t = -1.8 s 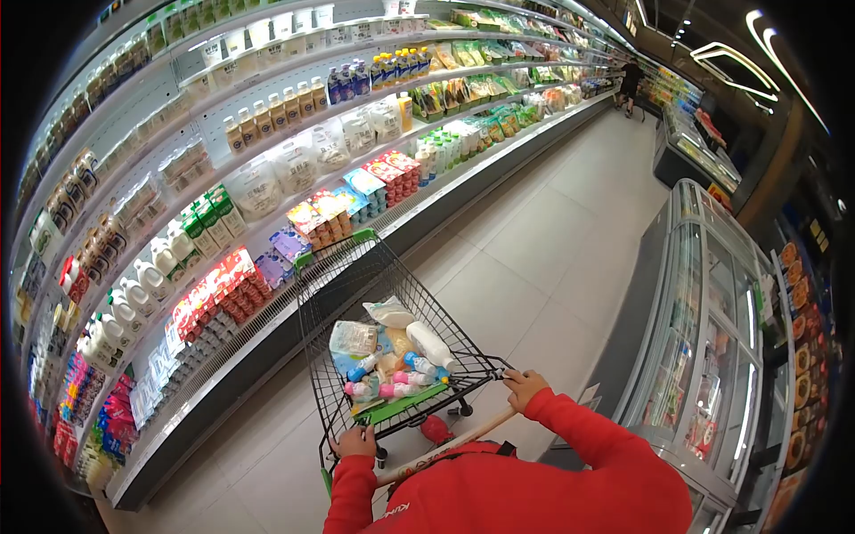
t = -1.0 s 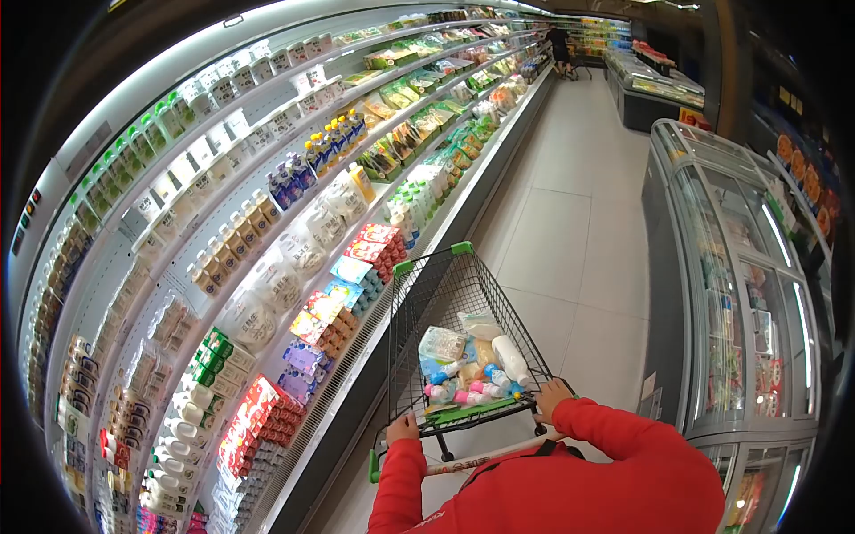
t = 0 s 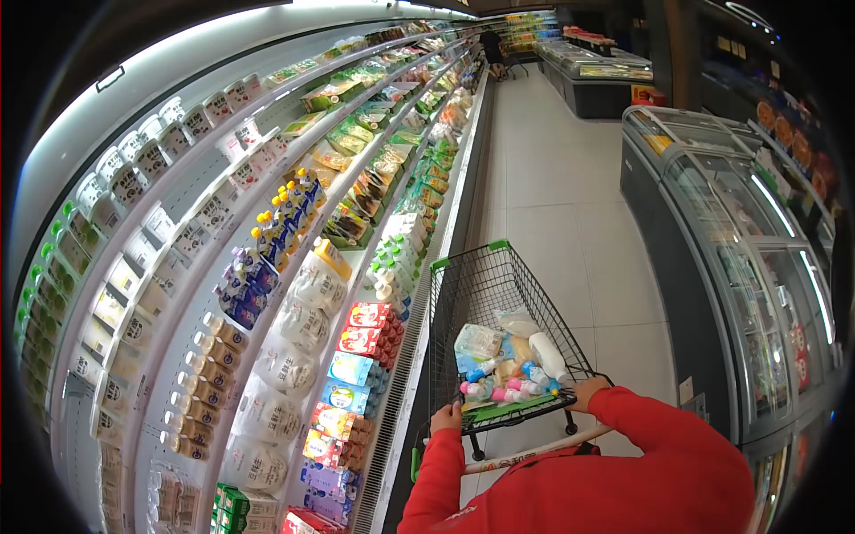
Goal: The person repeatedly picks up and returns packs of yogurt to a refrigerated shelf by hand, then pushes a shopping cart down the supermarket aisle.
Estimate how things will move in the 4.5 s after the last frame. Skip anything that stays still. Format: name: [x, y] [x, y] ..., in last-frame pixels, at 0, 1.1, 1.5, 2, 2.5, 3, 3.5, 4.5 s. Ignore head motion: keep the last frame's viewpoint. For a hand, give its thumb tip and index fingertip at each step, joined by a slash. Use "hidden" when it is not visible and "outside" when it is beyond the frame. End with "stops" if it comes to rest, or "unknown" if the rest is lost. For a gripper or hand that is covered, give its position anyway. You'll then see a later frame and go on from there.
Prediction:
black wire shopping cart with green trim: [500, 344] [496, 260] [498, 226] [494, 196] [484, 170] [484, 156] [485, 141] [476, 126]
left hand: [457, 403]/[456, 411] [441, 298]/[445, 310] [450, 262]/[452, 271] [457, 227]/[459, 235] [463, 195]/[461, 202] [463, 180]/[462, 186] [463, 162]/[461, 168] [467, 138]/[466, 143]
right hand: [567, 407]/[576, 391] [540, 320]/[551, 314] [536, 268]/[546, 265] [532, 226]/[541, 226] [520, 194]/[530, 194] [517, 172]/[523, 172] [513, 152]/[518, 153] [503, 136]/[513, 136]

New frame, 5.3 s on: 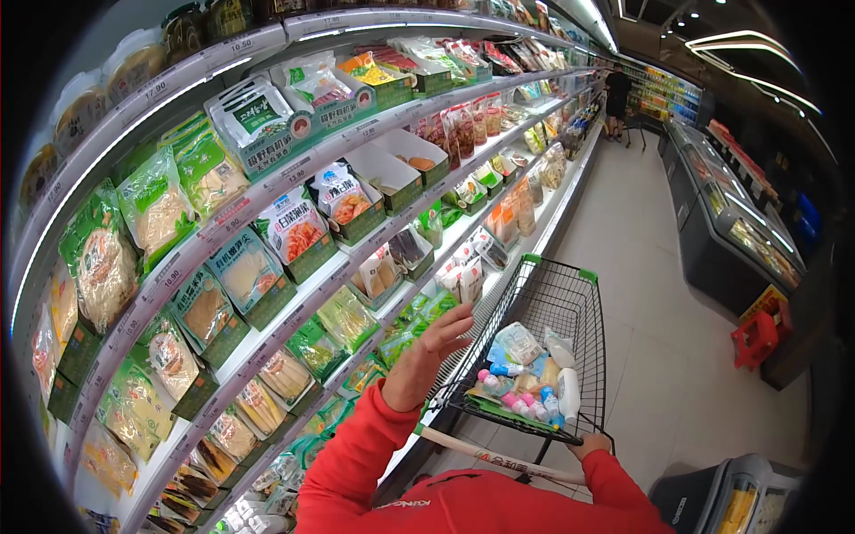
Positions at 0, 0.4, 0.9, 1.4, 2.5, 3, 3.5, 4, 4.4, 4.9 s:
black wire shopping cart with green trim: [537, 358] [543, 342] [548, 337] [547, 342] [544, 342] [544, 340] [568, 333] [584, 319] [589, 286] [594, 242]
left hand: [417, 351]/[474, 336] outside [151, 479]/outside [151, 446]/outside [223, 504]/[213, 497] [201, 436]/[254, 494] [486, 369]/[486, 372] [529, 362]/[512, 360] [546, 315]/[537, 324] [564, 265]/[557, 274]
right hand: [565, 445]/[582, 447] [575, 418]/[587, 419] [576, 414]/[584, 413] [575, 416]/[583, 415] [572, 418]/[582, 419] [573, 419]/[583, 419] [577, 419]/[586, 415] [589, 401]/[599, 401] [606, 358]/[616, 361] [619, 298]/[627, 304]

